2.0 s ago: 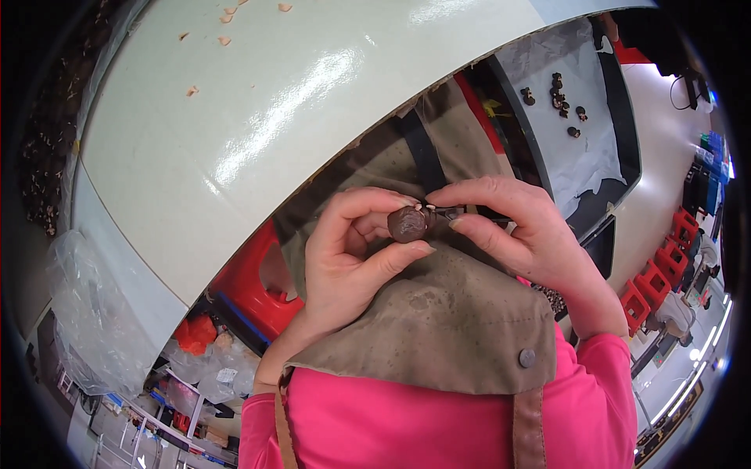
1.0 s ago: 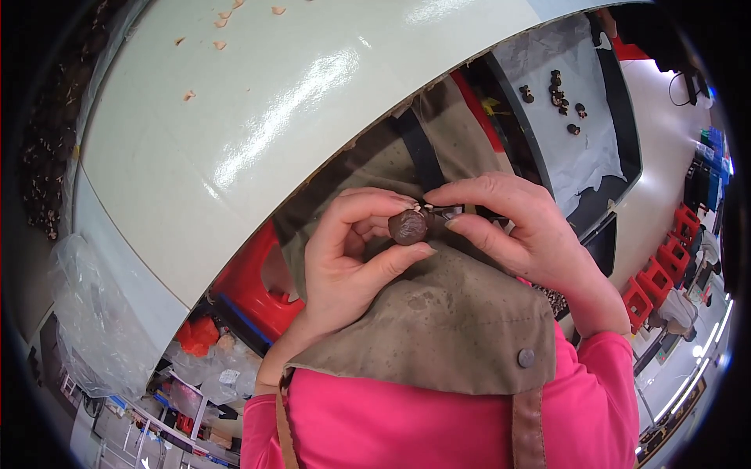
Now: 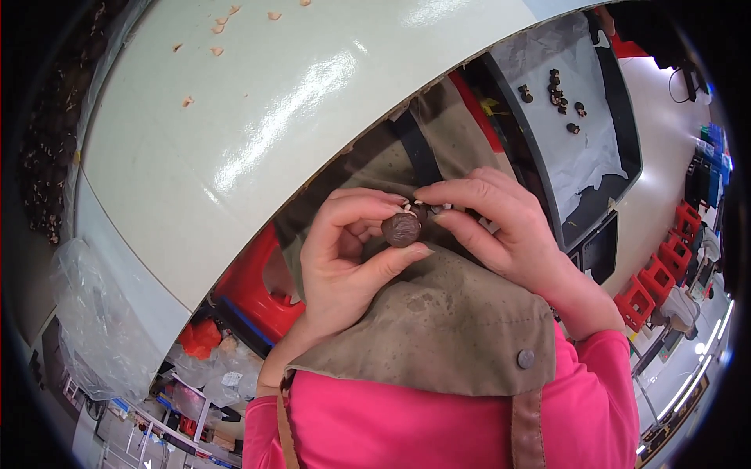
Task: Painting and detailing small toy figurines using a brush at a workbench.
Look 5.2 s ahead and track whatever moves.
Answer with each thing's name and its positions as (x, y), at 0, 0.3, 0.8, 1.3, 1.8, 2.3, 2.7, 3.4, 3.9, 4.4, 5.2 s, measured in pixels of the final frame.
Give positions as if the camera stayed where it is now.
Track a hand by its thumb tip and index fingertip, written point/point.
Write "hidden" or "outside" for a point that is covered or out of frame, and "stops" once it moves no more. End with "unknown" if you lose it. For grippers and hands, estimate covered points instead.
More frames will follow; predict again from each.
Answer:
small brown toy figurine: (406, 224) (402, 226) (404, 224) (406, 223) (408, 223) (400, 205) (388, 197) (373, 198) (371, 199) (366, 201) (361, 227)
black craft knife: (444, 209) (442, 209) (473, 196) (468, 191) (472, 178) (472, 173) (463, 181) (451, 201) (450, 200) (439, 187) (415, 212)
left hand: (420, 253)/(392, 208) (414, 255)/(382, 209) (415, 253)/(390, 207) (417, 254)/(392, 208) (420, 252)/(398, 210) (405, 234)/(386, 186) (382, 217)/(376, 164) (383, 226)/(366, 163) (367, 217)/(362, 165) (364, 220)/(356, 176) (365, 250)/(348, 201)
right hand: (449, 216)/(432, 192) (448, 216)/(422, 195) (442, 207)/(427, 192) (437, 214)/(425, 204) (438, 202)/(429, 198) (431, 197)/(434, 186) (428, 199)/(420, 194) (416, 209)/(410, 196) (415, 208)/(409, 193) (430, 196)/(421, 185) (409, 226)/(416, 210)

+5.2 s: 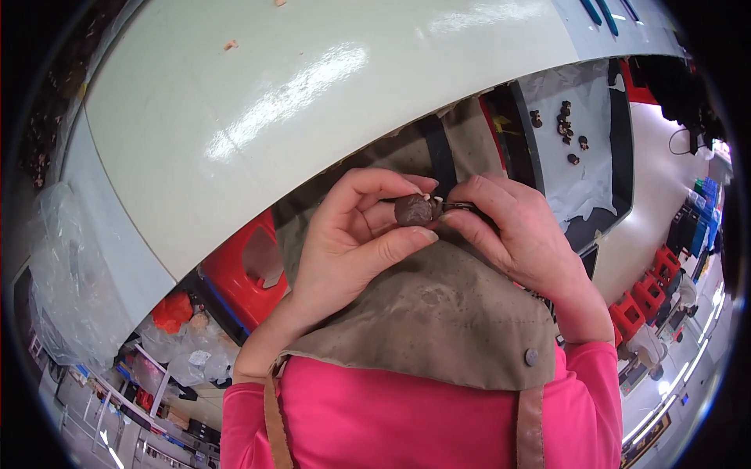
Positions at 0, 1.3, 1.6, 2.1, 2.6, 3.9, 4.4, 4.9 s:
small brown toy figurine: (418, 210) (394, 284) (393, 282) (393, 278) (391, 277) (392, 276) (395, 276) (401, 271)
black craft knife: (462, 206) (426, 256) (425, 254) (424, 253) (424, 250) (422, 253) (424, 251) (430, 250)
left hand: (417, 234)/(410, 181) (397, 305)/(381, 265) (396, 304)/(381, 263) (395, 301)/(382, 261) (395, 303)/(381, 261) (395, 303)/(382, 262) (401, 301)/(385, 260) (404, 297)/(391, 255)
right hand: (455, 218)/(462, 205) (424, 268)/(436, 249) (424, 266)/(436, 248) (423, 266)/(437, 248) (420, 264)/(434, 247) (419, 267)/(435, 248) (421, 265)/(438, 247) (428, 263)/(442, 244)

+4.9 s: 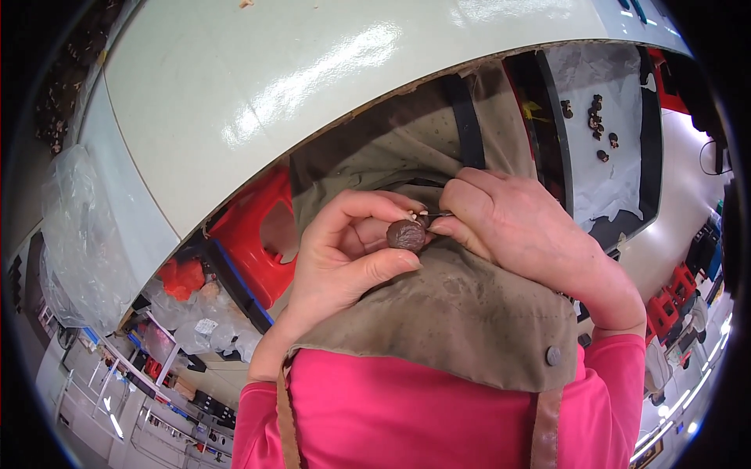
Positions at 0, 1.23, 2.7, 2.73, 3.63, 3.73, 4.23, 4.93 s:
small brown toy figurine: (410, 232) (408, 230) (410, 218) stops
left hand: (411, 263)/(399, 212) (409, 260)/(398, 212) (402, 246)/(398, 199) (401, 244)/(398, 198) stops
right hand: (441, 229)/(459, 210) (443, 225)/(461, 209) (442, 225)/(462, 199) (442, 225)/(462, 199) (442, 223)/(467, 202) (444, 225)/(465, 201) (444, 228)/(469, 206) (446, 226)/(473, 204)

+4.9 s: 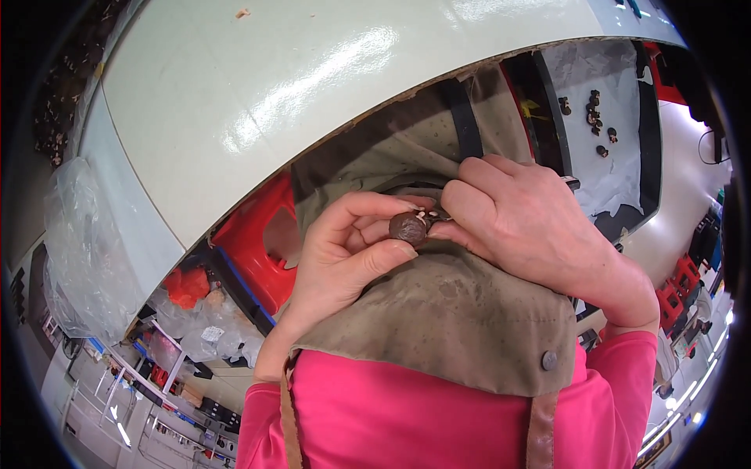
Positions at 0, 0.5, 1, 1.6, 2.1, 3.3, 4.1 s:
small brown toy figurine: (412, 224) (414, 224) (415, 223) (415, 219) (400, 212) (389, 214) (382, 214)
black craft knife: (445, 216) (444, 215) (444, 212) (444, 211) (440, 208) (430, 208) (460, 202)
right hand: (448, 232)/(474, 209) (448, 230)/(475, 209) (451, 229)/(479, 209) (454, 229)/(482, 207) (443, 225)/(465, 200) (422, 222)/(441, 201) (424, 217)/(436, 194)

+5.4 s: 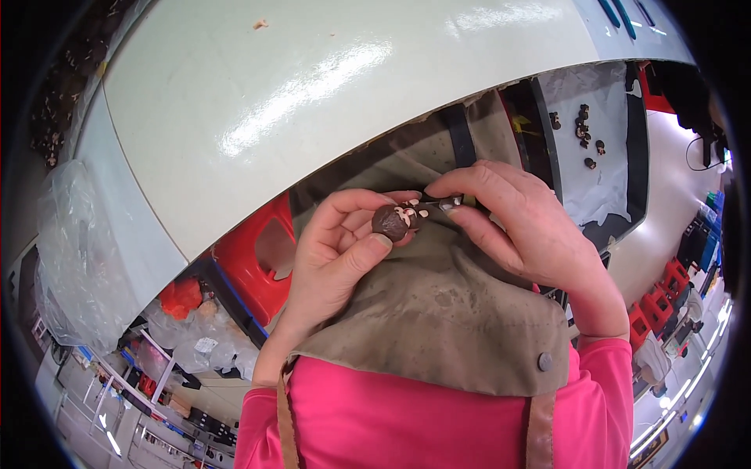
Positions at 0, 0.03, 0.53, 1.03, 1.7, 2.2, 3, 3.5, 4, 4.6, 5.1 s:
small brown toy figurine: (398, 219) (398, 219) (399, 218) (397, 215) (403, 230) (403, 235) (403, 235) (397, 231) (405, 234) (399, 230) (399, 224)
black craft knife: (456, 202) (457, 202) (456, 207) (453, 210) (458, 221) (450, 220) (441, 223) (438, 218) (448, 215) (448, 214) (460, 207)
left hand: (385, 237)/(384, 195) (384, 237)/(385, 196) (377, 228)/(388, 191) (360, 214)/(391, 186) (378, 243)/(391, 200) (394, 263)/(389, 216) (397, 263)/(384, 220) (388, 256)/(376, 214) (395, 263)/(382, 219) (381, 247)/(379, 206) (380, 232)/(392, 193)
right hand: (463, 209)/(445, 188) (461, 211)/(444, 188) (454, 220)/(438, 195) (456, 225)/(433, 199) (462, 233)/(442, 209) (460, 231)/(440, 208) (449, 229)/(433, 204) (440, 228)/(423, 202) (452, 225)/(431, 205) (449, 229)/(430, 207) (469, 192)/(455, 201)

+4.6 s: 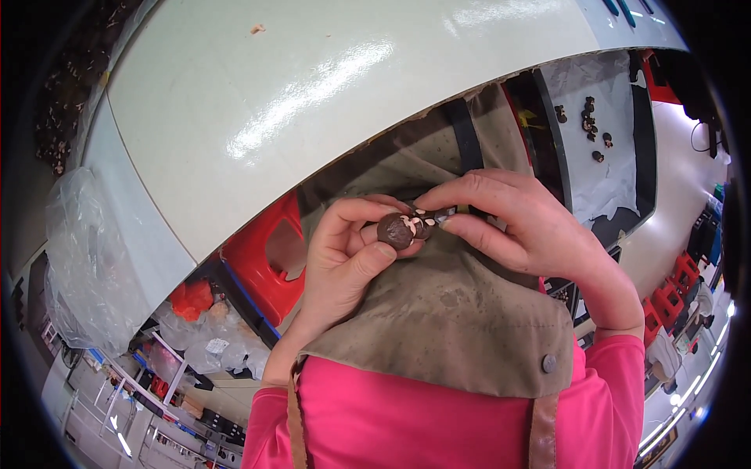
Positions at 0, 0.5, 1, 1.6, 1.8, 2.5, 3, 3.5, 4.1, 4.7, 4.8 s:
black craft knife: (452, 211) (464, 204) (441, 219) (445, 216) (446, 216) (444, 218) (441, 216) (439, 217) (435, 216) stops
left hand: (384, 246)/(383, 205) (383, 231)/(395, 191) (379, 217)/(406, 183) (389, 218)/(410, 189) (389, 222)/(411, 192) (390, 228)/(411, 197) (385, 220)/(407, 192) (381, 222)/(404, 192) (375, 225)/(397, 192) stops
right hand: (453, 227)/(433, 205) (472, 188)/(459, 198) (445, 209)/(447, 207) (433, 240)/(449, 206) (429, 241)/(450, 208) (431, 233)/(442, 206) (425, 237)/(432, 202) (423, 234)/(435, 205) (417, 238)/(429, 203) (414, 232)/(432, 205) (413, 231)/(433, 203)

